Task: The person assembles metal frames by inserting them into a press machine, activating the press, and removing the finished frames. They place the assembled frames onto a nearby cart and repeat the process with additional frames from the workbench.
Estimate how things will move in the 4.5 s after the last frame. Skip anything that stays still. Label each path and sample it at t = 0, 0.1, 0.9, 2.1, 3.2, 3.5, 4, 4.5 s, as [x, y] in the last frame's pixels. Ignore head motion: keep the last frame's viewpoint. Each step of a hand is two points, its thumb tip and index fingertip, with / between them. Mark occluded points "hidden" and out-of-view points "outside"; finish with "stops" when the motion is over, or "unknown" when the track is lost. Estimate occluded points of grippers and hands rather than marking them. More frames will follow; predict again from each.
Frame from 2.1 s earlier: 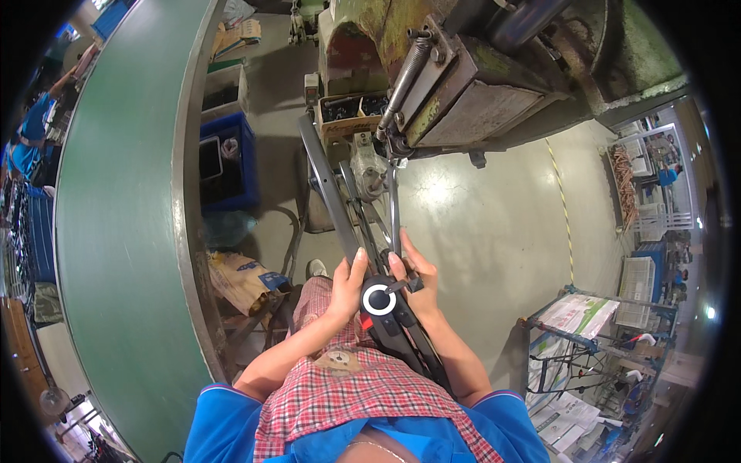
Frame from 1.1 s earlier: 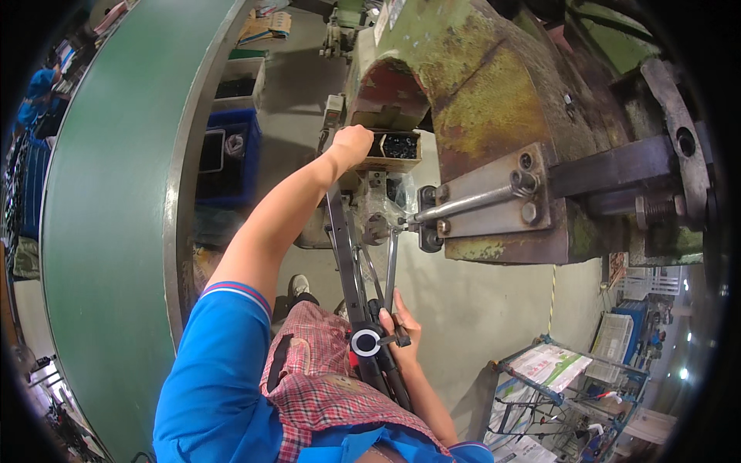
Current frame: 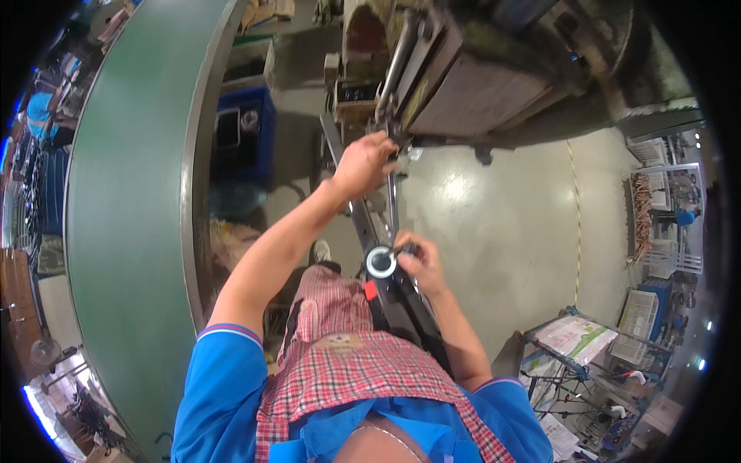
black folding stroller frame: [383, 260] [381, 265] [390, 277] [409, 251] [410, 245] [409, 251] [403, 247] [404, 248]
left hand: [395, 169]/[391, 153] [391, 171]/[387, 154] [397, 314]/[399, 301] [429, 330]/[426, 294] [438, 329]/[432, 296] [439, 326]/[433, 292] [443, 318]/[434, 289] [441, 317]/[434, 289]
right hand: [393, 262]/[399, 258] [393, 256]/[400, 258] [403, 265]/[403, 257] [410, 150]/[406, 146] [396, 91]/[398, 86] [408, 129]/[410, 133] [413, 143]/[412, 144] [409, 150]/[407, 148]

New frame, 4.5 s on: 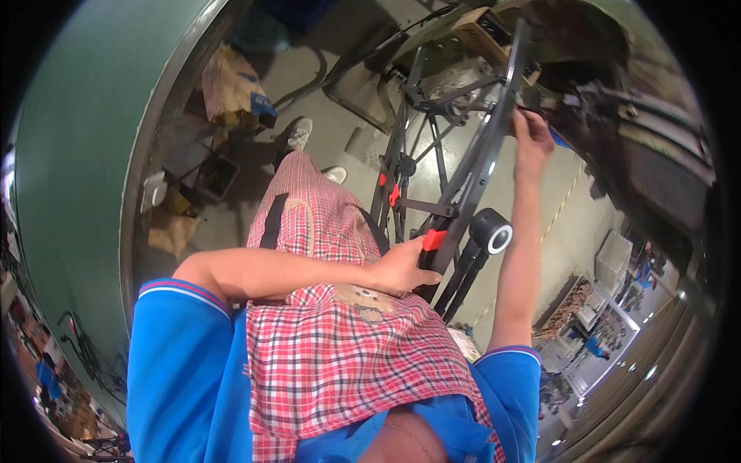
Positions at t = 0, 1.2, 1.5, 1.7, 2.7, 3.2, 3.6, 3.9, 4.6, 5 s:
black folding stroller frame: [446, 185] [455, 228] [471, 235] [464, 226] [478, 243] [408, 256] [177, 244] [53, 308] [79, 232] [60, 204]
left hand: [438, 277]/[444, 244] [475, 102]/[505, 84] [477, 109]/[515, 97] [474, 112]/[503, 97] [481, 107]/[541, 86] [415, 213]/[401, 213] [119, 360]/[132, 355] [80, 392]/[79, 387] [104, 291]/[103, 280] [96, 284]/[88, 284]
right hand: [518, 112]/[515, 109] [437, 304]/[435, 285] [449, 303]/[444, 289] [441, 297]/[438, 291] [451, 316]/[451, 301] [408, 321]/[416, 296] [282, 385]/[283, 375] [122, 389]/[106, 392] [134, 267]/[113, 265] [346, 190]/[350, 175]

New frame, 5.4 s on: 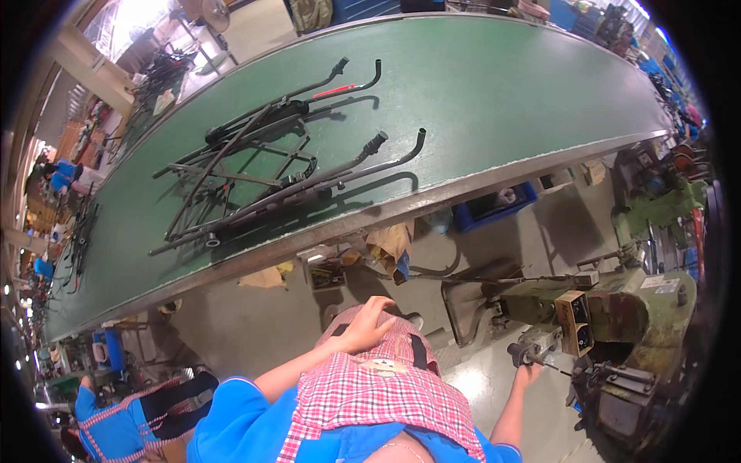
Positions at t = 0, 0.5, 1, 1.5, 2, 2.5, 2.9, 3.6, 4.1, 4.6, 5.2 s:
left hand: [392, 317]/[390, 301] [423, 322]/[418, 309] [439, 319]/[432, 308] [444, 316]/[437, 305] [437, 315]/[432, 306] [433, 301]/[429, 294] [412, 269]/[408, 264] [366, 290]/[360, 292] [357, 363]/[355, 370] [357, 350]/[354, 355] [405, 279]/[400, 278]
right hand: [528, 362]/[532, 358] [547, 354]/[548, 353] [553, 349]/[555, 348] [556, 347]/[561, 343] [580, 342]/[577, 341] [581, 357]/[577, 358] [571, 360]/[569, 364] [499, 351]/[506, 353] [478, 352]/[480, 355] [476, 360]/[474, 362] [410, 386]/[406, 385]

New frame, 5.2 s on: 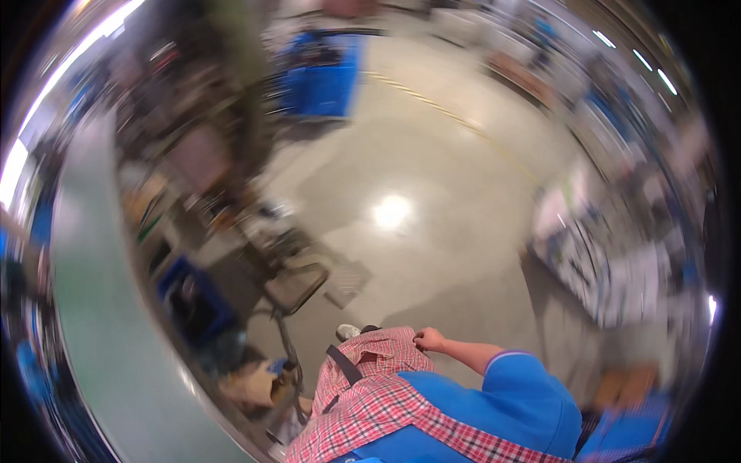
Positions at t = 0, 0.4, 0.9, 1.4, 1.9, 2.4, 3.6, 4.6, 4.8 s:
left hand: [314, 402]/[316, 404] [347, 370]/[342, 371] [481, 337]/[474, 334] [544, 285]/[537, 284] [589, 258]/[583, 262] [598, 229]/[592, 232] [618, 185]/[617, 188] [617, 232]/[612, 234] [619, 245]/[614, 245]
right hand: [415, 343]/[416, 344] [457, 420]/[453, 423] [503, 401]/[499, 402] [529, 355]/[526, 357] [537, 342]/[533, 343] [584, 304]/[582, 305] [607, 275]/[605, 281] [614, 254]/[615, 254] [615, 257]/[617, 255]

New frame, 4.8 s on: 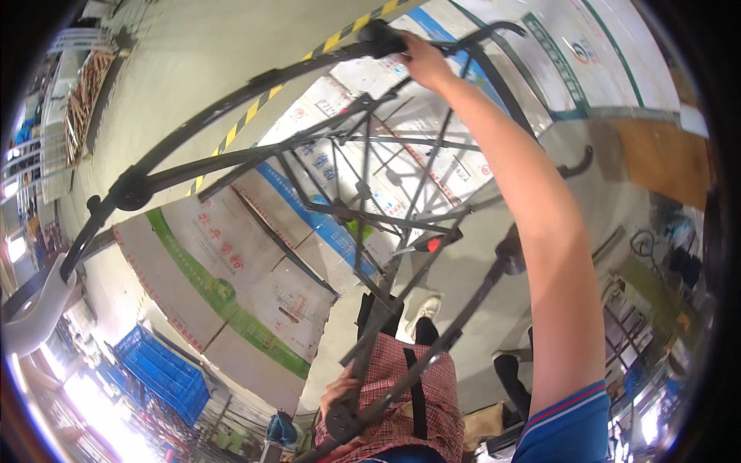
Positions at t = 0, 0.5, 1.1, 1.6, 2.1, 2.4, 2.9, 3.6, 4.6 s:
black stroller frame with white handles: [359, 203] [410, 205] [408, 215] [428, 221] [423, 244] [441, 245] [468, 269] [455, 251] [407, 253]
left hand: [344, 421]/[341, 391] [392, 421]/[373, 376] [335, 411]/[335, 364] [437, 418]/[439, 377] [445, 346]/[438, 335] [433, 328]/[429, 336] [444, 346]/[432, 341] [436, 355]/[441, 325] [335, 405]/[347, 411]
right hand: [400, 54]/[399, 32] [500, 243]/[510, 218] [494, 242]/[490, 229] [513, 212]/[509, 185] [439, 326]/[434, 318] [411, 353]/[408, 346] [391, 306]/[390, 301] [428, 261]/[422, 257] [464, 254]/[442, 245]

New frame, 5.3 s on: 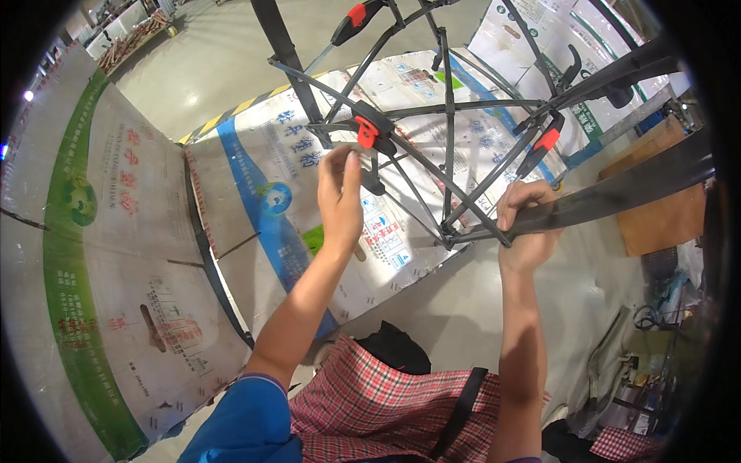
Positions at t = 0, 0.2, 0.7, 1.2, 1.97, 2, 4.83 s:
black stroller frame with white handles: [452, 116] [454, 111] [458, 107] [459, 103] [465, 116] [470, 115] [533, 95]
left hand: [353, 158]/[353, 152] [365, 127]/[364, 148] [366, 106]/[364, 144] [362, 73]/[361, 131] [278, 67]/[311, 79] [278, 72]/[313, 86] unknown
right hand: [563, 201]/[516, 200] [561, 197]/[516, 197] [554, 190]/[509, 194] [541, 183]/[501, 186] [583, 198]/[552, 201] [593, 201]/[563, 204] [462, 162]/[449, 163]

